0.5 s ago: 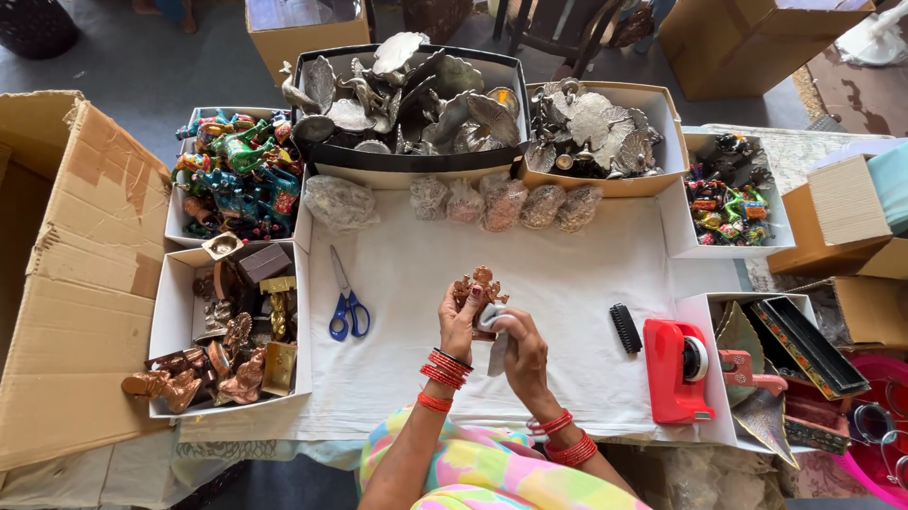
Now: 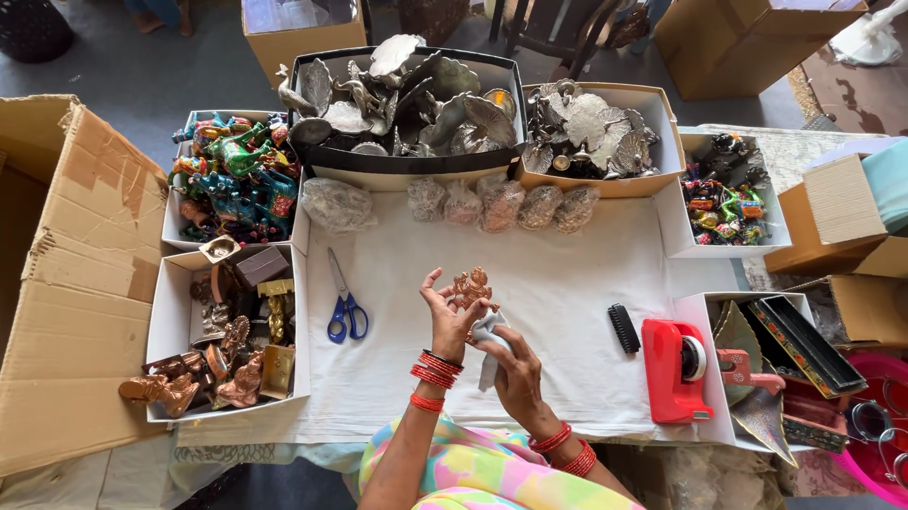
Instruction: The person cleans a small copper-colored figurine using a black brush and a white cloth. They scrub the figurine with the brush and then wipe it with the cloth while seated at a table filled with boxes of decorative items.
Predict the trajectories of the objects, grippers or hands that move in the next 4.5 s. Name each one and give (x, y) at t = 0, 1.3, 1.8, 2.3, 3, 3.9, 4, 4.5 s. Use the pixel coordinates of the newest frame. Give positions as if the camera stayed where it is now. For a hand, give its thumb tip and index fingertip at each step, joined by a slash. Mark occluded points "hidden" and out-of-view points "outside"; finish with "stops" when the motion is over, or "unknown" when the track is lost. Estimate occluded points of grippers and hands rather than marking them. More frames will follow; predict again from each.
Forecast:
small copper figurine: (472, 290) (479, 296) (487, 319) (484, 315) (491, 315) (482, 308) stops
white wiping cloth: (490, 340) (489, 326) (499, 345) (501, 344) (505, 361) (486, 320) stops
left hand: (485, 299)/(442, 270) (465, 287)/(478, 283) (488, 305)/(501, 285) (490, 307)/(493, 282) (481, 303)/(500, 280) (453, 287)/(500, 291) stops
right hand: (500, 356)/(484, 343) (505, 338)/(494, 326) (512, 338)/(499, 323) (508, 345)/(490, 332) (516, 340)/(505, 325) (512, 327)/(499, 312) (497, 343)/(485, 331) (497, 340)/(481, 332)

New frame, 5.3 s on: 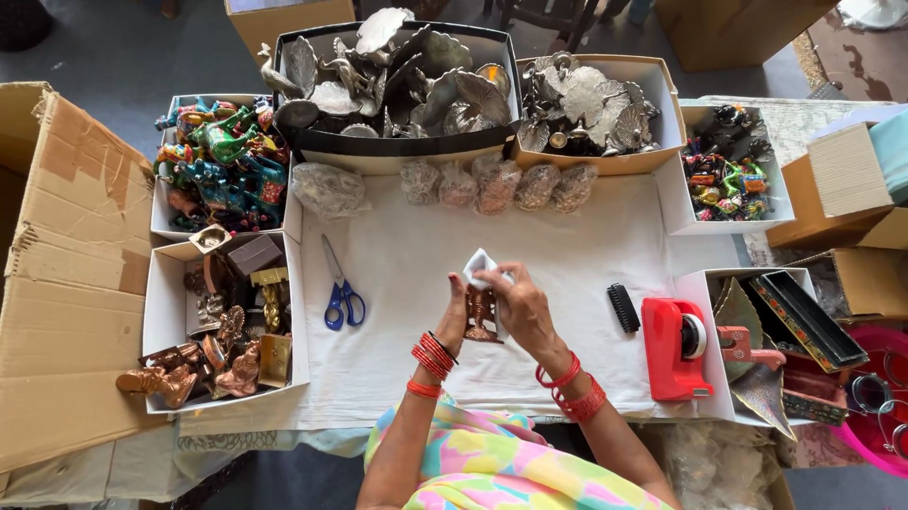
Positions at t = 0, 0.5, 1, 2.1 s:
small copper figurine: (481, 309) (475, 317) (474, 309) (495, 333)
white wiping cloth: (482, 269) (482, 289) (492, 301) (529, 320)
left hand: (449, 279)/(491, 284) (452, 278)/(494, 280) (454, 280)/(488, 273) (464, 301)/(512, 289)
right hand: (500, 288)/(482, 272) (484, 308)/(478, 288) (486, 299)/(488, 285) (541, 308)/(539, 298)

